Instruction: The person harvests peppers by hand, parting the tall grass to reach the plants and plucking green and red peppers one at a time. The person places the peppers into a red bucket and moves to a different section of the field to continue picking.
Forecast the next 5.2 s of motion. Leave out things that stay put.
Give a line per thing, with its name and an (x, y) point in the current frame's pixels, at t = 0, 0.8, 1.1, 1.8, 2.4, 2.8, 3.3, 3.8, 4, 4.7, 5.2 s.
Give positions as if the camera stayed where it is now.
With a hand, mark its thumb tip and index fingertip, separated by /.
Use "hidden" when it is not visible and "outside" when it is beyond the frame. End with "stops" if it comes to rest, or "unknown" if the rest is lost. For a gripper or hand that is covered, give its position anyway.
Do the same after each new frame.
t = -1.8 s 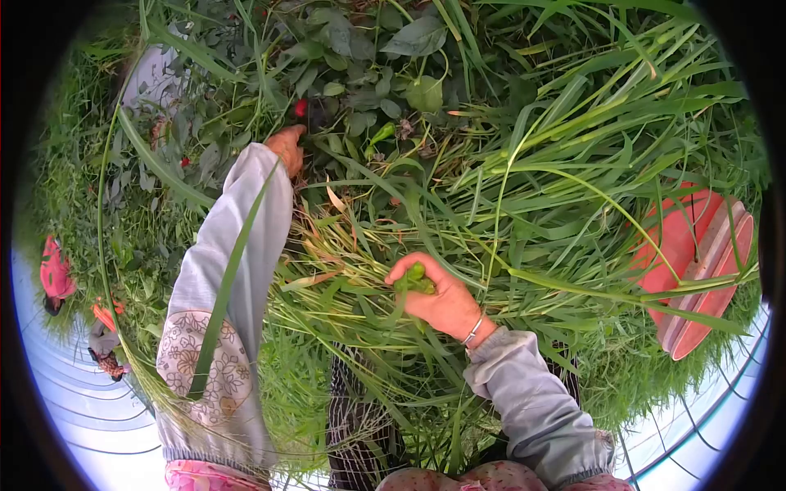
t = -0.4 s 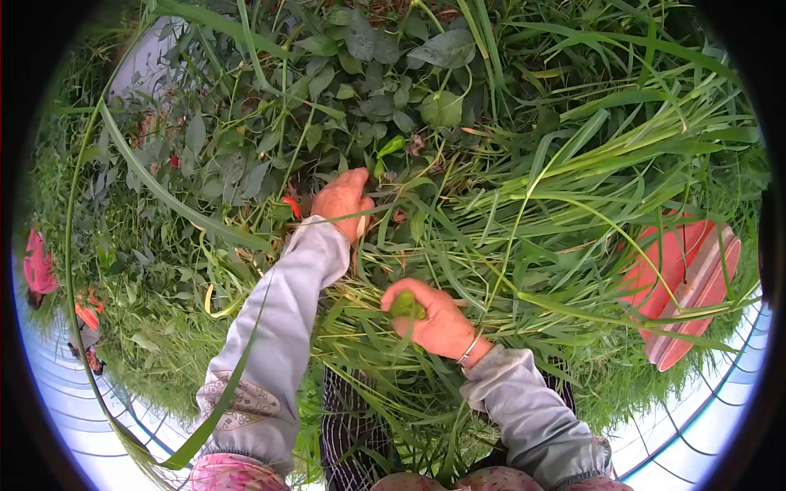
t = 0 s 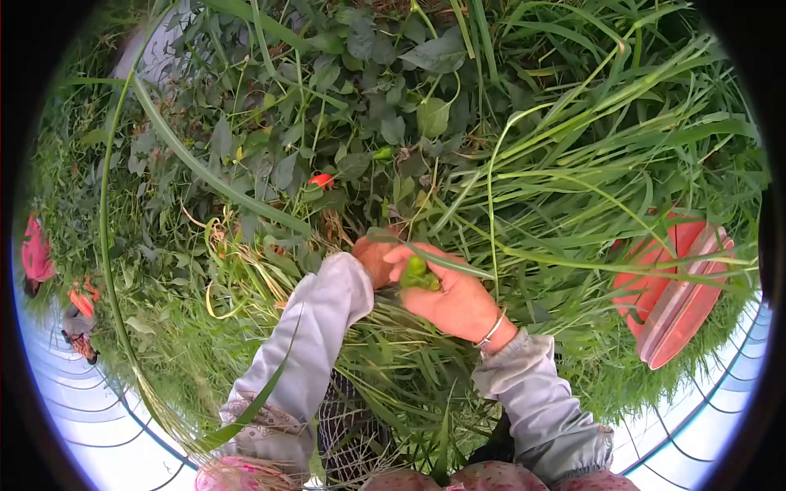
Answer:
handful of green peppers: (418, 274) (415, 272) (414, 278) (417, 303) (416, 303) (433, 291) (454, 281) (451, 294) (455, 294) (452, 288) (449, 285)
left hand: (398, 255)/(402, 240) (339, 169)/(339, 160) (347, 180)/(346, 175) (358, 185)/(349, 179) (347, 44)/(318, 38) (290, 155)/(287, 149) (310, 160)/(305, 151) (341, 196)/(342, 186) (370, 215)/(372, 203) (310, 169)/(312, 147) (326, 150)/(310, 144)
right hand: (409, 292)/(397, 257) (419, 290)/(417, 258) (419, 293)/(416, 262) (430, 317)/(418, 289) (432, 315)/(423, 286) (440, 308)/(427, 270) (447, 295)/(439, 267) (443, 300)/(436, 281) (445, 299)/(441, 279) (441, 297)/(435, 276) (437, 294)/(432, 274)

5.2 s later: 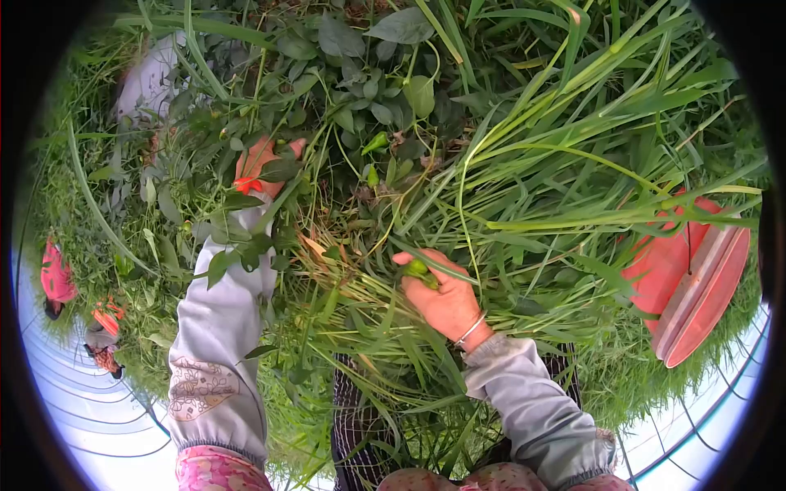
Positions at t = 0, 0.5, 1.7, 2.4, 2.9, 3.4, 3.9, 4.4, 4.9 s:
handful of green peppers: (420, 271) (422, 272) (522, 233) (669, 374) (640, 354) hidden hidden hidden hidden
small green pepper: (376, 142) (389, 129) (461, 309) (588, 316) (589, 350) (740, 358) hidden hidden hidden
left hand: (298, 140)/(286, 136) (391, 132)/(392, 116) (537, 358)/(545, 327) (655, 353)/(650, 350) (642, 379)/(638, 374) unknown
right hand: (408, 280)/(400, 259) (409, 277)/(402, 256) (507, 255)/(507, 189) (667, 374)/(672, 336) (630, 367)/(638, 342) (673, 379)/(668, 354) (706, 329)/(698, 316) unknown

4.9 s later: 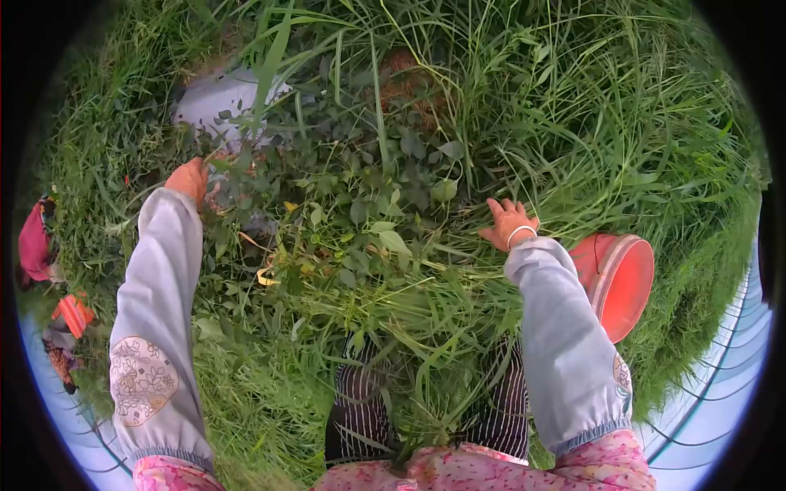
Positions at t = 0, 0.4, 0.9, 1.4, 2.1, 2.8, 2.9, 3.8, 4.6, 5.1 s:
left hand: (205, 171)/(198, 163) (236, 170)/(234, 144) (461, 140)/(437, 114) (408, 199)/(404, 196) (386, 207)/(385, 206) (401, 223)/(394, 222) (400, 227)/(393, 228) (407, 231)/(403, 221) (388, 242)/(396, 229) (371, 223)/(376, 219)
right hand: (483, 234)/(492, 203) (481, 266)/(490, 240) (482, 273)/(491, 249) (485, 272)/(492, 247) (465, 209)/(457, 198) (448, 271)/(441, 267) (450, 277)/(443, 273) (419, 220)/(415, 213) (403, 234)/(403, 225) (438, 212)/(429, 199)

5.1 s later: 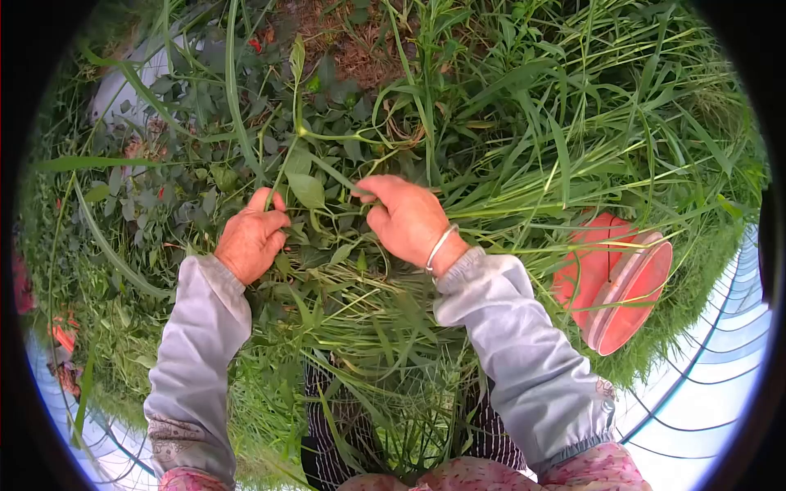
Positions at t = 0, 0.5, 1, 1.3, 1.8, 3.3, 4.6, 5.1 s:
bunch of green peppers: hidden hidden hidden hidden (496, 193) (367, 313) (387, 225) (404, 187)
leafy pepper branch: hidden hidden hidden hidden (300, 224) (345, 227) (311, 263) (328, 247)
left hand: (277, 234)/(284, 226) (225, 196)/(236, 178) (395, 137)/(416, 104) (361, 200)/(337, 151) (262, 234)/(267, 207) (310, 229)/(308, 218) (283, 277)/(293, 242) (306, 266)/(316, 235)
right hand: (378, 209)/(363, 187) (434, 247)/(419, 228) (431, 243)/(419, 223) (435, 231)/(424, 211) (505, 197)/(489, 169) (353, 332)/(353, 315) (381, 249)/(349, 214) (403, 188)/(389, 183)

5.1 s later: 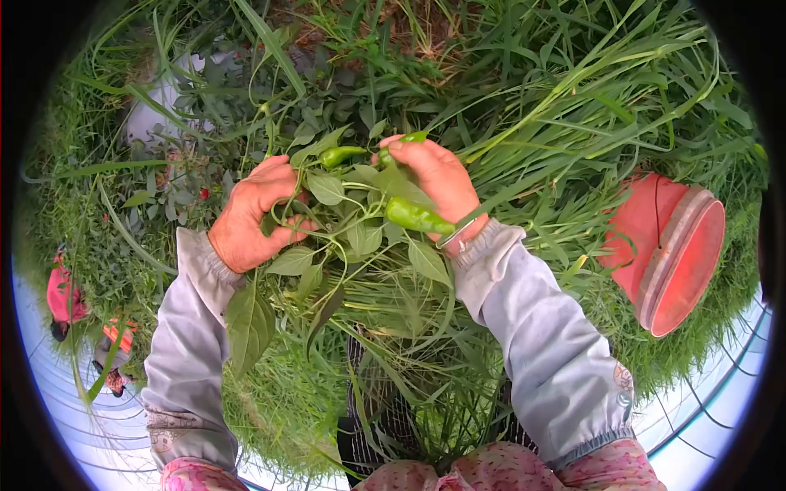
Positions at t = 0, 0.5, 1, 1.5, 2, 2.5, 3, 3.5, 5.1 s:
bunch of green peppers: (399, 147) (438, 169) (407, 197) (457, 184) (405, 249) (382, 230) (585, 291) (677, 282) hidden
leafy pepper branch: (334, 215) (331, 210) (334, 204) (321, 168) (378, 187) (384, 188) (352, 229) (326, 228) hidden
left hand: (306, 231)/(312, 200) (298, 215)/(294, 199) (305, 220)/(305, 206) (291, 193)/(290, 190) (367, 241)/(375, 212) (356, 234)/(371, 211) (310, 265)/(318, 249) (274, 263)/(297, 229) (264, 265)/(260, 256)
right hand: (396, 148)/(385, 146) (413, 192)/(420, 189) (387, 215)/(393, 195) (453, 159)/(434, 168) (408, 198)/(369, 211) (385, 206)/(376, 196) (606, 274)/(576, 263) (691, 288)/(694, 274) (356, 245)/(342, 226)

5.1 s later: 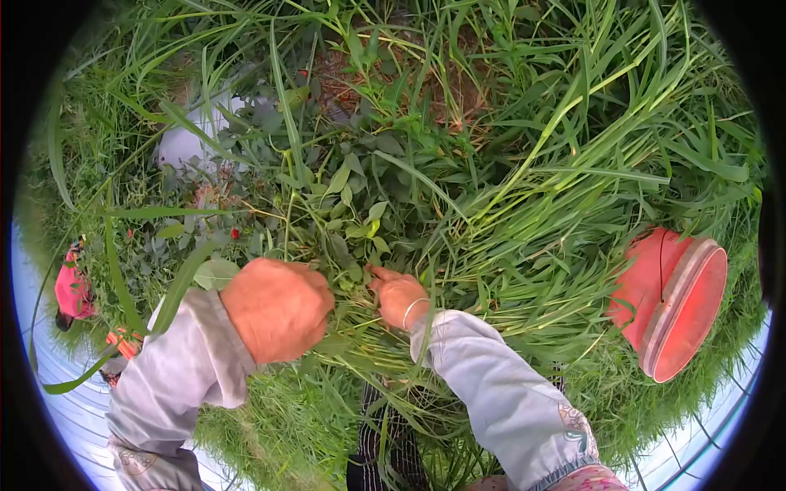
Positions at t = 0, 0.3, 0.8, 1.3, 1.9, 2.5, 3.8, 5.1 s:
small green pepper: hidden hidden hidden hidden (391, 152) (358, 248) hidden hidden
left hand: (311, 322)/(308, 313) (372, 129)/(367, 123) (369, 182)/(374, 167) (358, 195)/(365, 169) (390, 184)/(395, 165) (367, 253)/(366, 234) (393, 200)/(398, 175) (333, 215)/(342, 200)
right hand: (383, 301)/(371, 282) (384, 298)/(376, 283) (431, 152)/(418, 121) (531, 166)/(521, 133) (513, 172)/(508, 145) (373, 241)/(345, 219) (434, 254)/(426, 233) (483, 193)/(472, 178)

